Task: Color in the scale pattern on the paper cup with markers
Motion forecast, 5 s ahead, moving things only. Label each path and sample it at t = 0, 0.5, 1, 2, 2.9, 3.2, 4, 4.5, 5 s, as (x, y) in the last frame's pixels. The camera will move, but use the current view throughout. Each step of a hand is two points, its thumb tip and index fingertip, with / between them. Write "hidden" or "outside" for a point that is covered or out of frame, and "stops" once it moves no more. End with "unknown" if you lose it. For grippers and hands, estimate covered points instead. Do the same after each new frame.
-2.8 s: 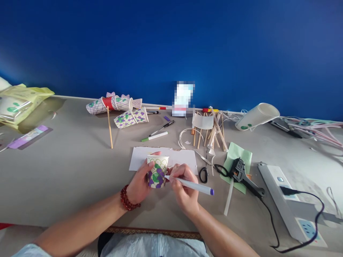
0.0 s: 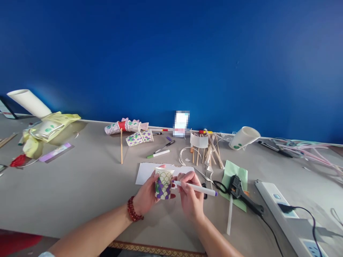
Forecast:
purple marker with white barrel: (195, 188) (190, 192) (188, 197) (188, 196) (189, 195) stops
right hand: (183, 180)/(184, 186) (175, 185)/(176, 190) (173, 189)/(175, 193) (172, 187)/(174, 191) (174, 186)/(175, 190) (174, 187)/(175, 191) (174, 186)/(176, 191) stops

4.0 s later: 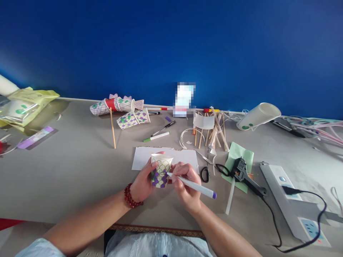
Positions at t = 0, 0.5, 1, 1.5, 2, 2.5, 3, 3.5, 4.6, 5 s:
purple marker with white barrel: (191, 185) (191, 185) (192, 184) (191, 184) (192, 183) (192, 184) (191, 185) (190, 184) (195, 183) (198, 177)
right hand: (174, 175)/(176, 181) (174, 175)/(175, 180) (175, 173)/(177, 178) (175, 173)/(177, 179) (176, 173)/(177, 179) (176, 174)/(177, 180) (175, 175)/(176, 181) (174, 176)/(174, 180) (179, 172)/(179, 176) (183, 168)/(182, 173)

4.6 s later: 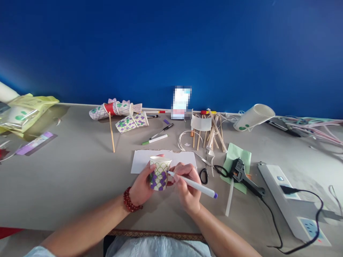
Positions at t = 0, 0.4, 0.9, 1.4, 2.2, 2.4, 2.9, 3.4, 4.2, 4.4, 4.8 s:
right hand: (177, 174)/(178, 178) (181, 170)/(180, 175) (179, 171)/(179, 176) (178, 168)/(177, 172) (172, 178)/(173, 183) (174, 176)/(175, 181) (170, 178)/(171, 183) (171, 178)/(172, 182) (174, 175)/(174, 180) stops

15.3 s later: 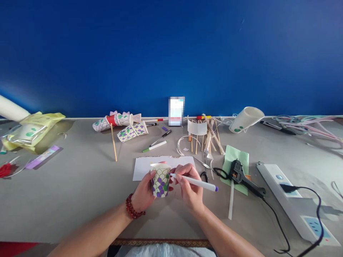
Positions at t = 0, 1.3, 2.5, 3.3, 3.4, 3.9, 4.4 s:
paper cup with scale pattern: (160, 181) (162, 181) (156, 184) (167, 186) (167, 184) (163, 176) (164, 176)
purple marker with white barrel: (194, 182) (191, 185) (186, 185) (189, 182) (194, 184) (192, 192) (191, 194)
left hand: (158, 169)/(165, 160) (157, 169)/(159, 163) (155, 169)/(165, 171) (169, 194)/(166, 162) (170, 193)/(166, 162) (169, 182)/(161, 159) (171, 186)/(160, 161)
right hand: (178, 173)/(179, 179) (175, 177)/(176, 180) (170, 173)/(165, 169) (170, 173)/(167, 174) (177, 168)/(173, 166) (174, 182)/(178, 187) (173, 183)/(174, 189)

